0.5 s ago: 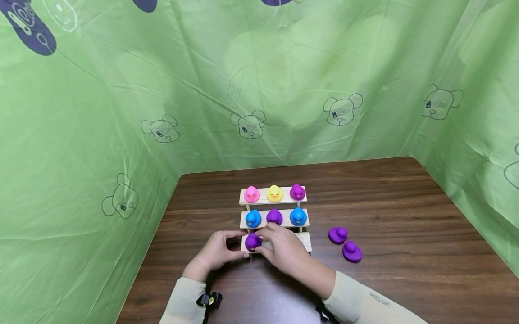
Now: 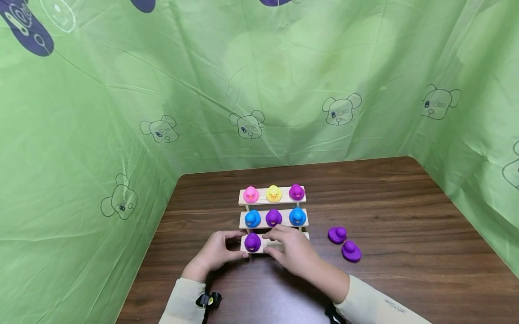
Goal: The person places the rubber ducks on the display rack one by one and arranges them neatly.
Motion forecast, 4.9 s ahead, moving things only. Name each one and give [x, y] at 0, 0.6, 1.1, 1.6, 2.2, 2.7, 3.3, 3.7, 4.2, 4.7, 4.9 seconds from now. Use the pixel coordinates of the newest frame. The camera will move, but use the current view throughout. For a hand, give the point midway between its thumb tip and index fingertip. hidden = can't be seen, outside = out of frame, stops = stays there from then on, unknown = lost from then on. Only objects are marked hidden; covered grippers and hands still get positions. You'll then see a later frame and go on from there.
purple rubber duck: [337, 235] [337, 235] [337, 235] [337, 236] [338, 233] [338, 232] [337, 232] [337, 232] [336, 229] [331, 226] [328, 225]
right hand: [262, 245] [300, 238] [335, 221] [340, 234] [342, 234] [338, 233] [339, 234] [338, 233] [338, 230] [332, 228] [329, 229]

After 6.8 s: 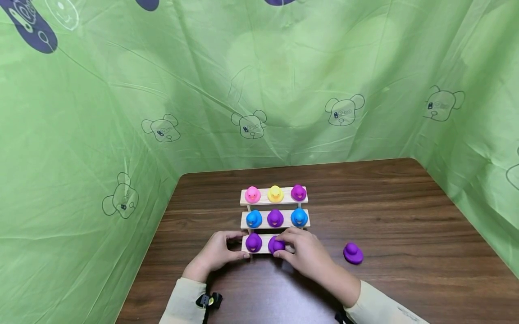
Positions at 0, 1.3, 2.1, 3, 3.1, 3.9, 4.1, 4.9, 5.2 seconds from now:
right hand: [273, 250] [268, 246] [273, 246] [316, 241] [326, 240] [354, 253] [357, 252] [355, 246] [355, 244]

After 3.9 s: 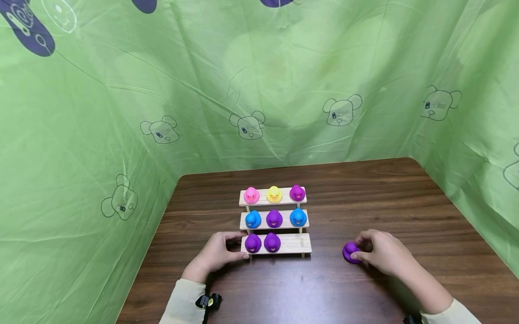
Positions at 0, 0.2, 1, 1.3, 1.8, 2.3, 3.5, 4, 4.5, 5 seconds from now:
purple rubber duck: [351, 252] [353, 251] [357, 246] [357, 246] [356, 246] [354, 245] [327, 241] [318, 240] [309, 241] [302, 242]
right hand: [353, 253] [356, 252] [354, 246] [354, 244] [355, 248] [354, 246] [328, 243] [318, 242] [310, 243] [301, 244]

